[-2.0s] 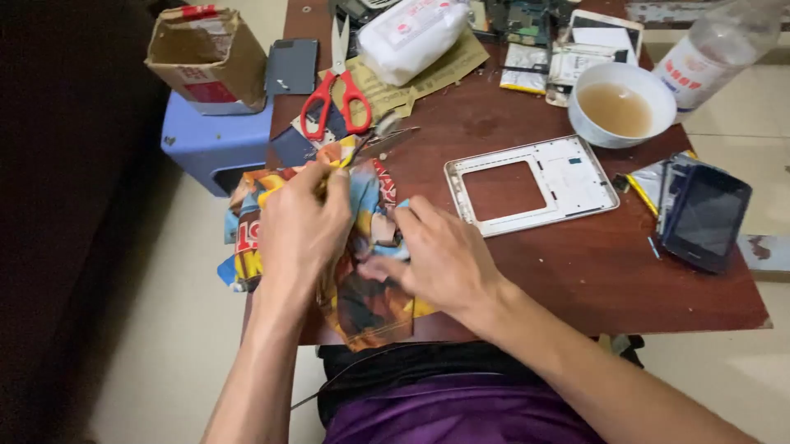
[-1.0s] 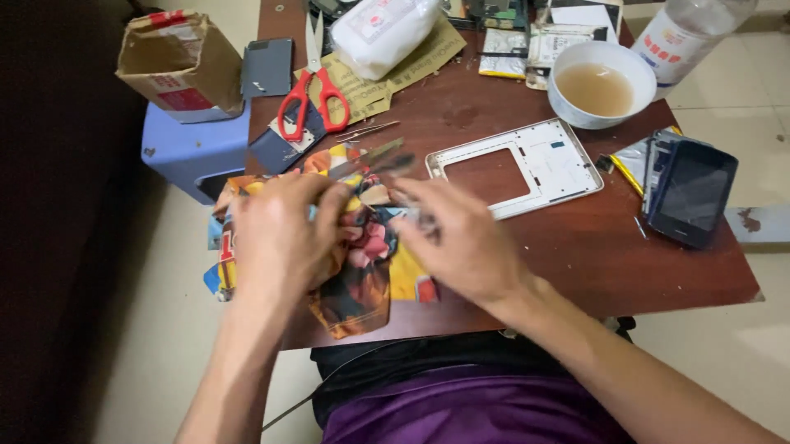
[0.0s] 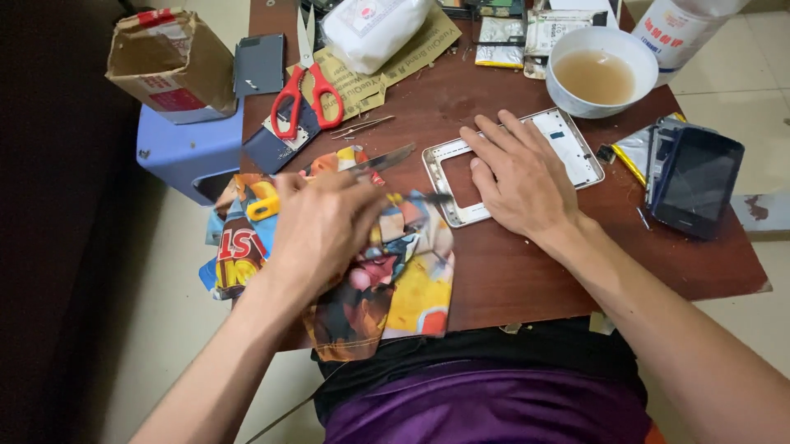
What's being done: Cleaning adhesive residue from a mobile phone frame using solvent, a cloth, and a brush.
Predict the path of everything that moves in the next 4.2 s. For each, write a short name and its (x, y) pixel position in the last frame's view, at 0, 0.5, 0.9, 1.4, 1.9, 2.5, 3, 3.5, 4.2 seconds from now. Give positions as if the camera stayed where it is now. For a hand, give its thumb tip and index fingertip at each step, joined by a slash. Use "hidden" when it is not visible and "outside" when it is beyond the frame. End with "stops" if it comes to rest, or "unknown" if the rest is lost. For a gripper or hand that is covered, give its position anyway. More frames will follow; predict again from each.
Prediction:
yellow and black toothbrush: (380, 200) (376, 184) (391, 197) (380, 182) (376, 173) (379, 183) (376, 183) (377, 170) (376, 171)
left hand: (384, 203)/(383, 203) (382, 188)/(375, 186) (393, 199)/(386, 203) (384, 179)/(375, 186) (380, 172)/(377, 172) (383, 184)/(381, 185) (382, 177)/(374, 190) (380, 166)/(375, 173) (378, 170)/(370, 176)

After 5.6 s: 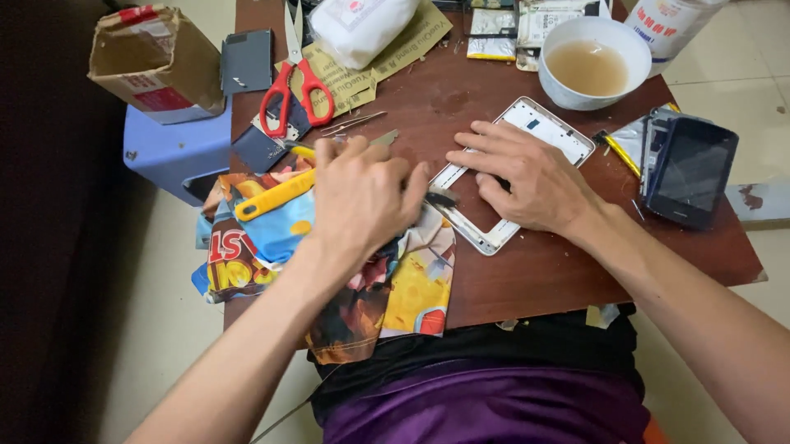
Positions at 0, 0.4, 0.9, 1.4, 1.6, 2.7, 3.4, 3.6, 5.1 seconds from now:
yellow and black toothbrush: (377, 176) (381, 180) (373, 172) (379, 168) (402, 181) (375, 173) (394, 183) stops
left hand: (421, 166)/(401, 183) (417, 183)/(391, 198) (402, 175)/(379, 181) (411, 177)/(387, 181) (435, 193)/(412, 192) (401, 174)/(392, 184) (426, 185)/(425, 186) (432, 183)/(433, 186) (461, 200)/(435, 211)
right hand: (487, 176)/(453, 155) (491, 173)/(452, 157) (492, 174)/(455, 157) (491, 174)/(459, 158) (493, 173)/(457, 156) (482, 154)/(493, 114) (492, 150)/(489, 117) (493, 148)/(488, 117) (495, 144)/(485, 123)

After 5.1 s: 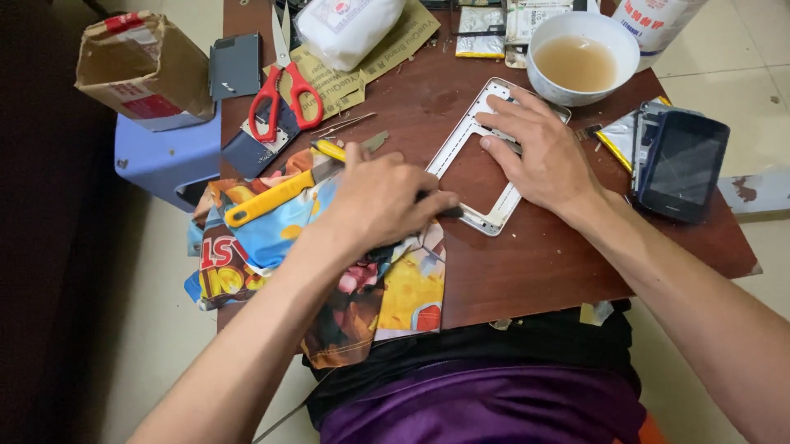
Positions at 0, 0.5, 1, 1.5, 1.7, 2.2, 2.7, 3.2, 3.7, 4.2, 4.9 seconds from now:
yellow and black toothbrush: (388, 179) (372, 170) (382, 172) (371, 177) (352, 176) (359, 177) (378, 162) (398, 195) (422, 185) (426, 176) (424, 185)
left hand: (453, 197)/(427, 209) (435, 187)/(410, 202) (445, 194)/(417, 208) (436, 186)/(413, 199) (417, 177)/(393, 194) (425, 163)/(403, 180) (439, 140)/(416, 161) (398, 210)/(417, 190) (423, 204)/(438, 164) (428, 186)/(442, 162) (426, 189)/(436, 166)

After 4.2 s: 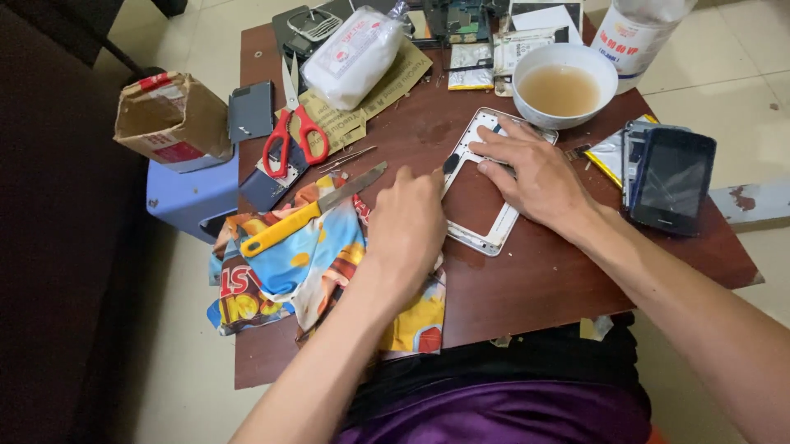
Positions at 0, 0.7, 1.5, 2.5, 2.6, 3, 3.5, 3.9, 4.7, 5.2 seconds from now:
white phone frame: (490, 180) (489, 180) (502, 207) (495, 205) (493, 202) (492, 203) (493, 202) (472, 175) (466, 163) (462, 157)
yellow and black toothbrush: (423, 201) (421, 210) (428, 213) (432, 201) (432, 190) (428, 207) (427, 236) (406, 176) (397, 251) (396, 189)
left hand: (425, 211)/(437, 187) (424, 214)/(433, 192) (413, 228)/(442, 204) (440, 201)/(440, 196) (439, 189)/(438, 182) (421, 219)/(426, 191) (422, 242)/(429, 221) (404, 191)/(415, 159) (394, 269)/(412, 233) (383, 205)/(408, 179)
right hand: (486, 166)/(471, 148) (486, 166)/(471, 149) (491, 190)/(474, 177) (479, 179)/(515, 132) (479, 178)/(523, 126) (475, 178)/(517, 127) (474, 179)/(509, 133) (455, 158)/(465, 130) (451, 149)/(456, 123) (457, 168)/(468, 129)

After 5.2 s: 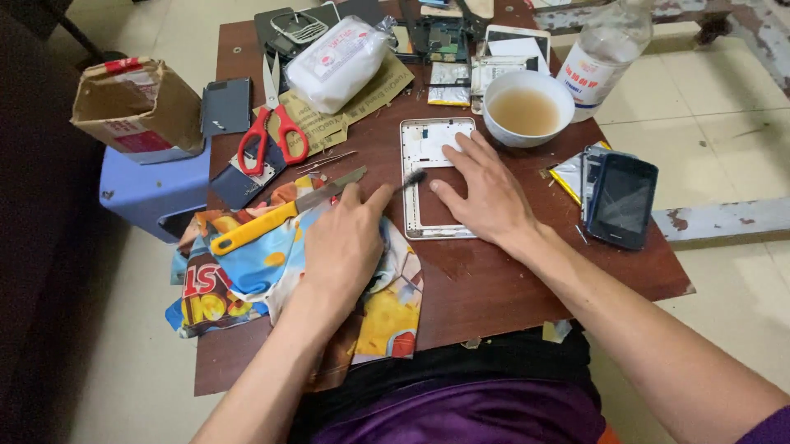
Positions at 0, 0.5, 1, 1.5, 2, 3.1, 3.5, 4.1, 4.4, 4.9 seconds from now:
yellow and black toothbrush: (377, 205) (374, 257) (364, 251) (356, 259) (355, 245) (373, 245) (359, 247) (353, 245) (374, 247) (367, 246)
left hand: (364, 219)/(388, 195) (359, 263)/(397, 239) (351, 267)/(390, 235) (351, 269)/(385, 246) (358, 250)/(388, 252) (378, 252)/(407, 249) (364, 254)/(391, 249) (353, 249)/(374, 259) (380, 255)/(408, 253) (373, 255)/(399, 257)

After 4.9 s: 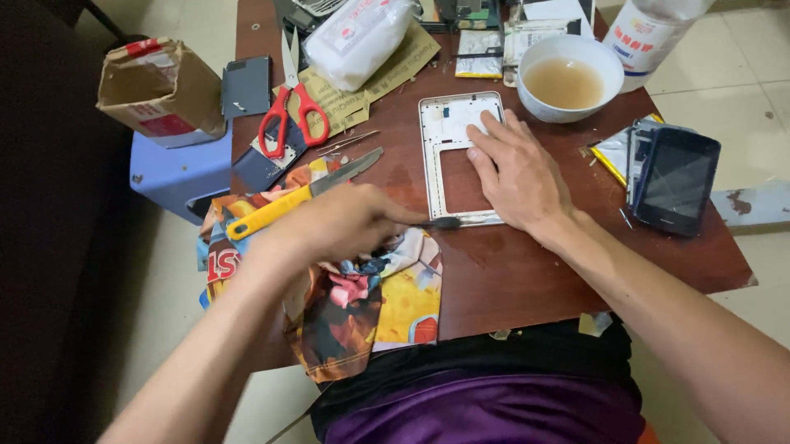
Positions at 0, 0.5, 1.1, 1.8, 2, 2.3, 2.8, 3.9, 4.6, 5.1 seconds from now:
yellow and black toothbrush: (388, 223) (377, 223) (376, 217) (396, 225) (378, 223) (383, 225) (422, 225) (403, 144) stops
left hand: (395, 232)/(421, 236) (377, 232)/(406, 229) (381, 220)/(409, 222) (406, 232)/(430, 230) (380, 234)/(404, 236) (385, 234)/(413, 231) (431, 228)/(451, 227) (416, 261)/(384, 240) (455, 255)/(468, 226) (463, 253)/(478, 226)
right hand: (470, 151)/(467, 131) (472, 151)/(467, 130) (473, 151)/(469, 129) (472, 152)/(467, 131) (475, 150)/(467, 131) (473, 151)/(466, 132) (471, 153)/(464, 133) (506, 160)/(518, 151) (525, 125)/(497, 153) (522, 124)/(498, 151)

